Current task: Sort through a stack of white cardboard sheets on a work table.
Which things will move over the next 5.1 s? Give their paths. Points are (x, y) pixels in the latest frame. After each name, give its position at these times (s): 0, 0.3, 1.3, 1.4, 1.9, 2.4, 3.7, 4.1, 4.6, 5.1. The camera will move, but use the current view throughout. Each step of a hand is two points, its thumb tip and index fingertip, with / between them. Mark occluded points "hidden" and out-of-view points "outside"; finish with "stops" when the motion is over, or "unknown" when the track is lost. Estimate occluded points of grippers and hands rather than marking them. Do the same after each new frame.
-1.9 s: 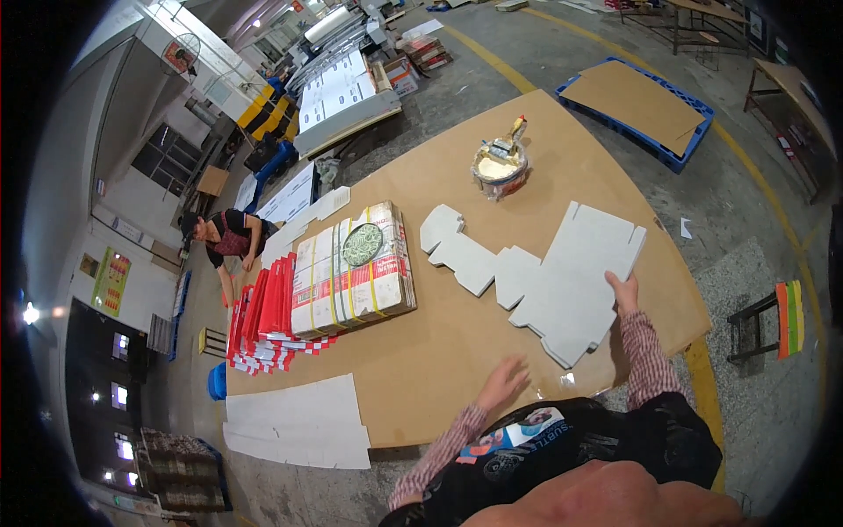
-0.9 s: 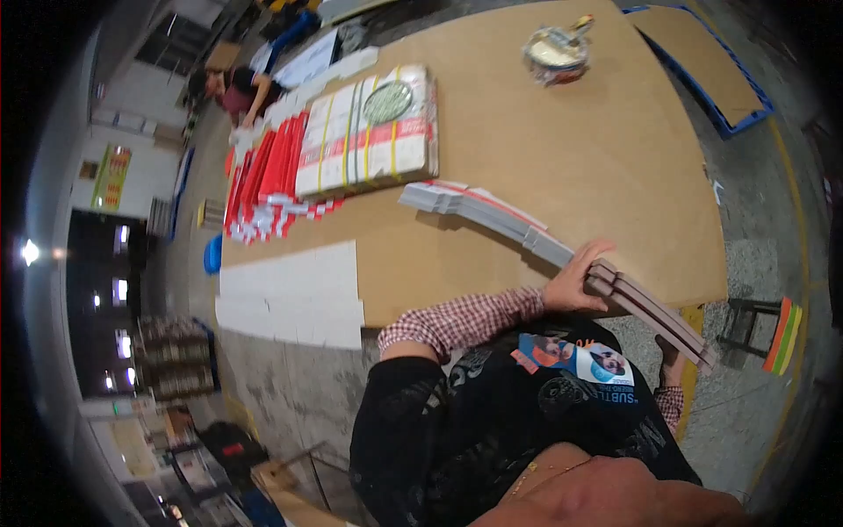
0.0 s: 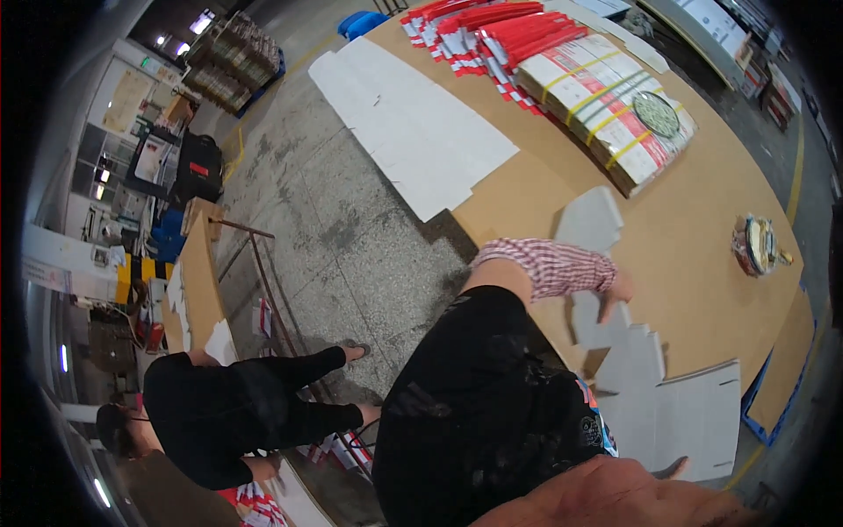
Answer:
stack of white die-cut cardboard sheets: (635, 369) (539, 333) (422, 195) (418, 185) (418, 185) (418, 186) (410, 185) (369, 128) (406, 142) (403, 163)
left hand: (598, 322)/(615, 302) (468, 303)/(482, 282) (377, 171)/(388, 166) (375, 164)/(385, 162) (376, 162)/(388, 157) (376, 164)/(390, 158) (339, 115)/(339, 112) (353, 122)/(352, 123) (358, 115)/(353, 118) (356, 125)/(366, 128)
right hand: (683, 459)/(677, 461) (653, 386)/(647, 388) (527, 215)/(541, 233) (521, 210)/(537, 228) (511, 210)/(530, 237) (509, 209)/(529, 238) (544, 248)/(546, 258) (517, 169)/(533, 167) (469, 191)/(482, 184) (470, 204)/(490, 193)

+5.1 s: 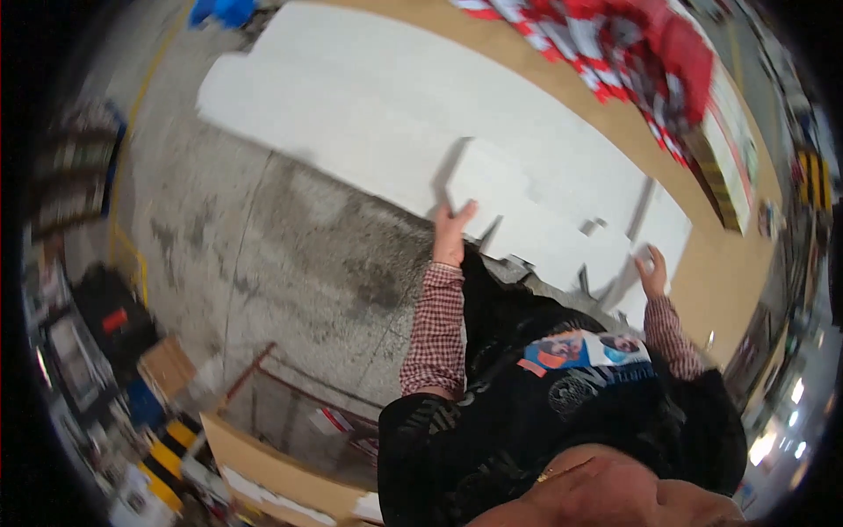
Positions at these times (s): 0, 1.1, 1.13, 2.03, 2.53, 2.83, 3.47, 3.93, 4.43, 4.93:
stack of white die-cut cardboard sheets: (573, 244) (627, 276) (624, 273) (596, 260) (621, 270) (595, 256) (614, 267) (592, 255) stops
left hand: (470, 202)/(464, 192) (599, 330)/(591, 265) (575, 310)/(564, 252) (502, 243)/(487, 218) (599, 304)/(615, 274) (484, 235)/(475, 213) (572, 299)/(580, 275) (489, 227)/(473, 210) (528, 262)/(511, 235) (539, 254)/(518, 234)
right hand: (637, 260)/(649, 245) (609, 308)/(610, 276) (609, 308)/(610, 276) (613, 310)/(614, 279) (615, 309)/(616, 280) stops

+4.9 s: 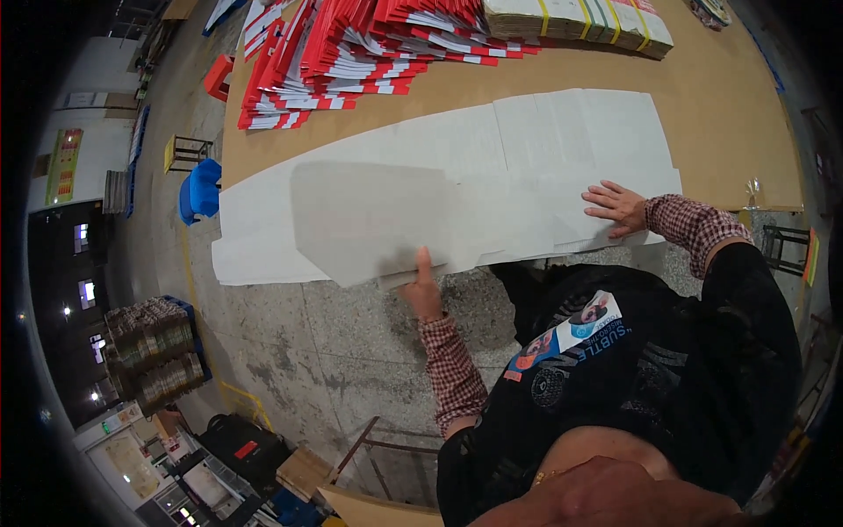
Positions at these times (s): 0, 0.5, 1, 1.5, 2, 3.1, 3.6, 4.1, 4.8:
left hand: (422, 251)/(403, 246) (406, 245)/(393, 240) (391, 252)/(387, 247) (396, 253)/(389, 246) (399, 251)/(394, 244) (392, 248)/(385, 244) (393, 245)/(383, 240) (395, 250)/(384, 245) (388, 248)/(391, 241)

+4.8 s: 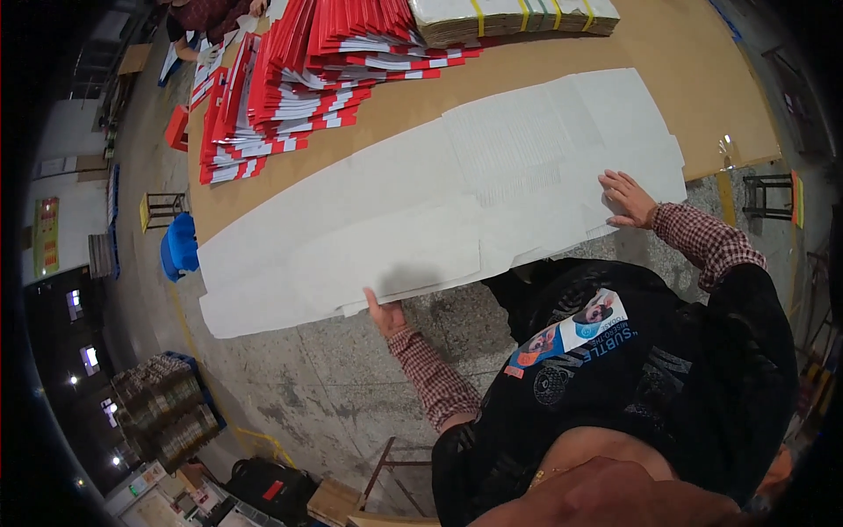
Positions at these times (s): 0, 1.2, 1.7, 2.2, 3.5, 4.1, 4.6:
stack of white die-cut cardboard sheets: (501, 204) (508, 205) (510, 203) (518, 194) (511, 207) stops
left hand: (371, 286)/(374, 277) (372, 276)/(372, 275) (369, 273)/(370, 269) (363, 277)/(369, 272) (392, 279)/(381, 276) (381, 283)/(375, 280) (384, 284)/(381, 282)
right hand: (615, 222)/(609, 194) (622, 217)/(617, 190) (627, 212)/(622, 185) (623, 218)/(622, 189) (641, 214)/(641, 186) stops

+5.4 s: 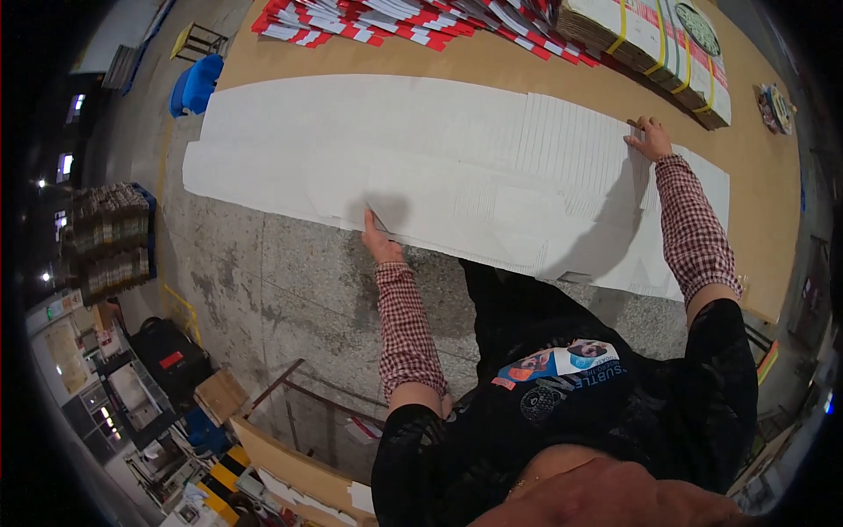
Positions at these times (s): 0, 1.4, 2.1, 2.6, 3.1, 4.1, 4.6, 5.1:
stack of white die-cut cardboard sheets: (540, 208) (538, 210) (501, 197) (495, 187) (458, 184) (488, 195) (496, 204) (498, 205)
left hand: (368, 209)/(374, 206) (380, 209)/(391, 201) (405, 209)/(414, 230) (404, 206)/(413, 227) (359, 225)/(346, 216) (373, 203)/(343, 192) (418, 228)/(389, 204) (429, 229)/(401, 201)
right hand: (629, 139)/(639, 121) (648, 147)/(656, 127) (585, 169)/(589, 140) (370, 131)/(367, 115) (353, 127)/(364, 125) (363, 137)/(381, 135) (448, 151)/(448, 140) (429, 157)/(419, 148)

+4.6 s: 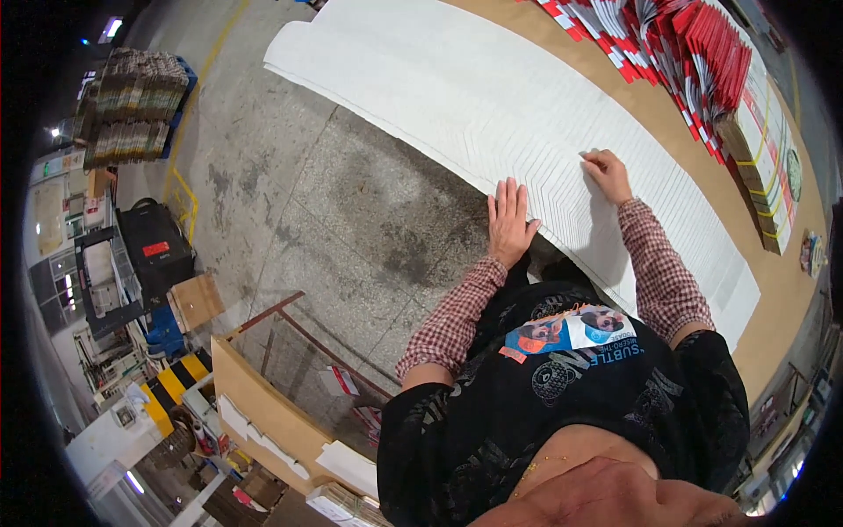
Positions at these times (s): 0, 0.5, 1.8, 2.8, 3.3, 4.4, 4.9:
stack of white die-cut cardboard sheets: (613, 231) (615, 233) (616, 233) (650, 239) (651, 249) (681, 278) (682, 278)
left hand: (536, 219)/(520, 185) (544, 224)/(533, 188) (544, 225)/(533, 189) (536, 220)/(527, 187) (542, 205)/(535, 184) (575, 254)/(572, 236) (594, 260)/(587, 241)
right hand: (586, 164)/(587, 153) (571, 161)/(567, 149) (575, 166)/(568, 156) (544, 151)/(552, 153) (653, 229)/(666, 217) (677, 330)/(692, 317) (678, 332)/(695, 318)

